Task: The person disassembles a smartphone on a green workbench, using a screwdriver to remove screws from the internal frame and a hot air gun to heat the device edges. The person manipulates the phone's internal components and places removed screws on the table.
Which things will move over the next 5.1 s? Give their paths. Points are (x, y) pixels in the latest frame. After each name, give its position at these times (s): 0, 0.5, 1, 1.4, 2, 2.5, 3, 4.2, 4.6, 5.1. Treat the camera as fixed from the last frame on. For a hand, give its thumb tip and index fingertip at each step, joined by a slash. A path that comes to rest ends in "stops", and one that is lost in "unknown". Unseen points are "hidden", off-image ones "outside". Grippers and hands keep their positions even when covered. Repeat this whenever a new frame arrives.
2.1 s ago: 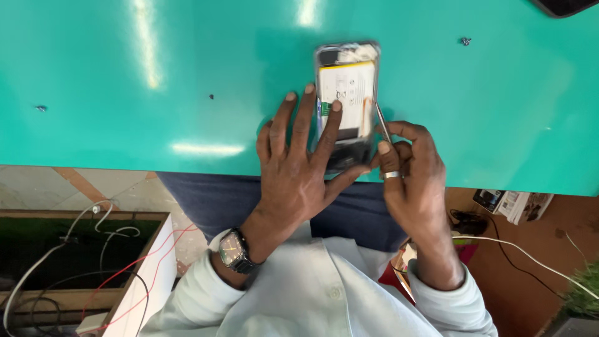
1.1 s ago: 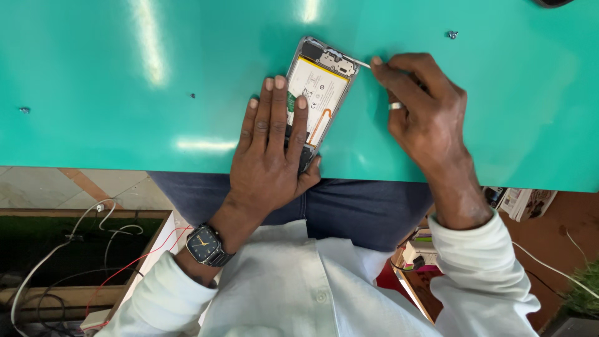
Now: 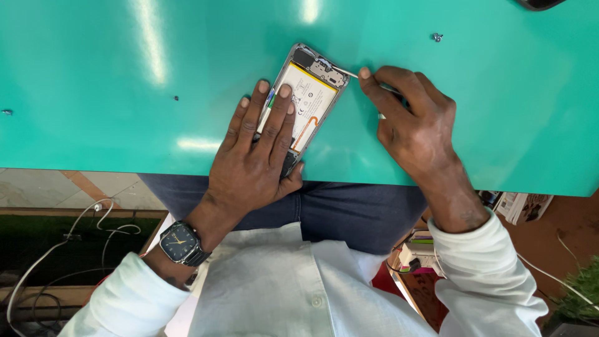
opened smartphone with exposed battery: (299, 110) (300, 108) (300, 107) (298, 107) (298, 110) (289, 122) (250, 114) (245, 135) (261, 156) (262, 157)
thin metal scalpel blade: (352, 74) (360, 88) (355, 79) (352, 67) (368, 31) outside hidden outside stops
blue-handled rotary tool with metal shaft: hidden hidden hidden hidden hidden (413, 41) (407, 145) (358, 207) (339, 199) (346, 196)
left hand: (301, 157)/(288, 104) (299, 155)/(287, 101) (301, 157)/(291, 101) (300, 154)/(290, 100) (305, 147)/(295, 88) (286, 160)/(284, 108) (276, 145)/(269, 107) (296, 158)/(287, 109) (300, 163)/(293, 124) (299, 165)/(316, 141)
right hand: (391, 101)/(365, 75) (395, 119)/(370, 88) (386, 115)/(362, 80) (377, 91)/(362, 65) unknown

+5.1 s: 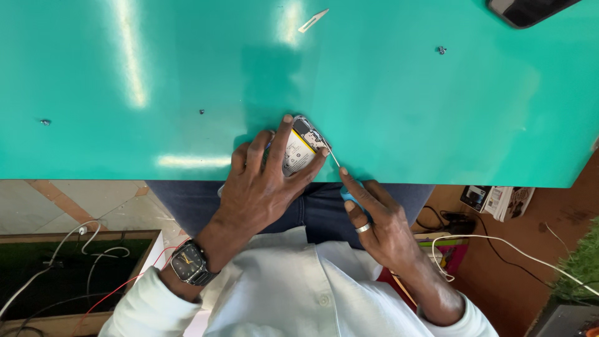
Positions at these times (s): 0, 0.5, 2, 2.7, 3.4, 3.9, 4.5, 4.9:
left hand: (307, 173)/(325, 149) (296, 187)/(323, 161) (298, 195)/(328, 165) (300, 192)/(333, 161) stops
right hand: (348, 203)/(344, 170) (345, 212)/(341, 178) (353, 208)/(346, 177) (350, 213)/(343, 182) (350, 214)/(341, 181) (347, 214)/(338, 183) (344, 208)/(335, 175) (340, 205)/(331, 172)

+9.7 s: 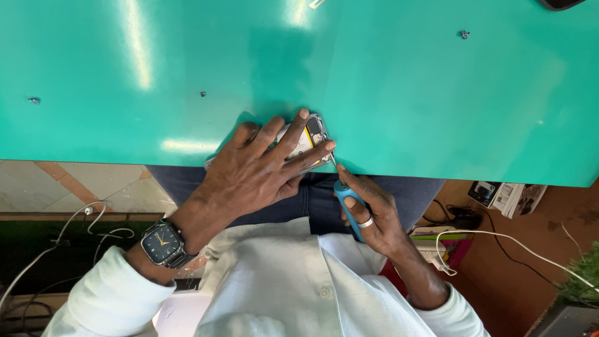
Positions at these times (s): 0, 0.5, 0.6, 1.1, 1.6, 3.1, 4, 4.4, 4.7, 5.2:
opened smartphone with exposed battery: (270, 152) (269, 152) (269, 151) (267, 151) (268, 152) (267, 152) (267, 152) (264, 139) (263, 103) (309, 91)
blue-handled rotary tool with metal shaft: (346, 197) (348, 196) (349, 196) (348, 198) (346, 197) (349, 200) (341, 196) (368, 197) (366, 197) (360, 184)
left hand: (304, 189)/(343, 141) (305, 187)/(342, 138) (305, 186)/(342, 138) (302, 186)/(339, 139) (303, 185)/(341, 139) (301, 184)/(336, 141) (305, 192)/(341, 163) (289, 180)/(317, 128) (288, 163)/(292, 133) (284, 164)/(292, 107)
right hand: (342, 195)/(335, 159) (346, 195)/(339, 161) (347, 195)/(340, 161) (345, 198)/(336, 164) (344, 196)/(336, 162) (352, 200)/(343, 169) (336, 201)/(329, 170) (367, 204)/(362, 170) (360, 210)/(348, 185) (359, 200)/(334, 174)

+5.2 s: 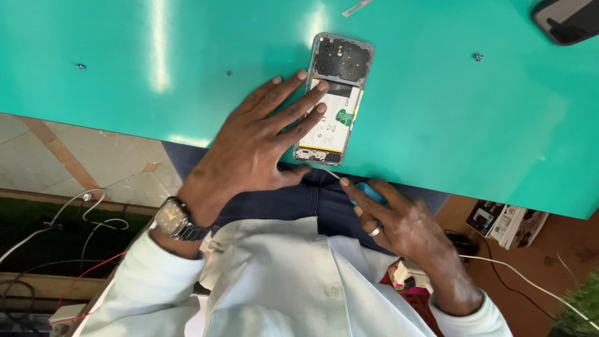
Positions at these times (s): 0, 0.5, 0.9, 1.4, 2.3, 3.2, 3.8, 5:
opened smartphone with exposed battery: (333, 99) (353, 121) (356, 126) (354, 125) (357, 125) stops
blue-handled rotary tool with metal shaft: (371, 194) (379, 200) (379, 202) (378, 204) (377, 200) (369, 204) stops
left hand: (300, 166)/(316, 112) (314, 180)/(341, 130) (315, 185)/(346, 132) (318, 184)/(343, 130) stops
right hand: (367, 210)/(347, 181) (372, 218)/(351, 194) (372, 218)/(352, 193) (373, 220)/(354, 194) (373, 215)/(350, 193) (365, 219)/(343, 195) (366, 221)/(346, 195) (361, 220)/(341, 194)

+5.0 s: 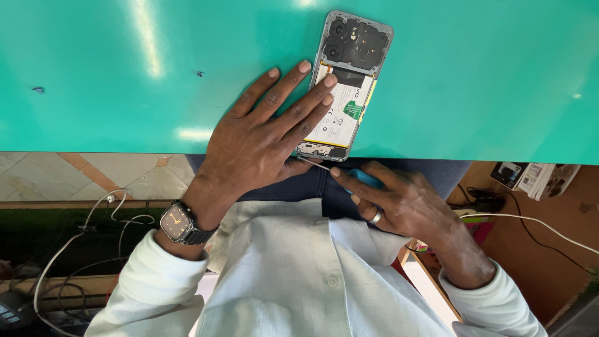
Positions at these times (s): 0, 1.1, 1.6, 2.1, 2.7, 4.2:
opened smartphone with exposed battery: (343, 87) (344, 86) (344, 85) (345, 86) (360, 66) (366, 60)
blue-handled rotary tool with metal shaft: (366, 182) (367, 181) (366, 179) (364, 179) (380, 180) (397, 192)
left hand: (314, 164)/(328, 100) (312, 163)/(327, 101) (311, 163)/(327, 101) (316, 162)/(327, 97) (336, 168)/(337, 90) (338, 155)/(365, 88)
right hand: (363, 197)/(336, 173) (366, 197)/(339, 172) (362, 194)/(337, 169) (360, 194)/(335, 167) (373, 194)/(359, 162) (386, 200)/(380, 168)

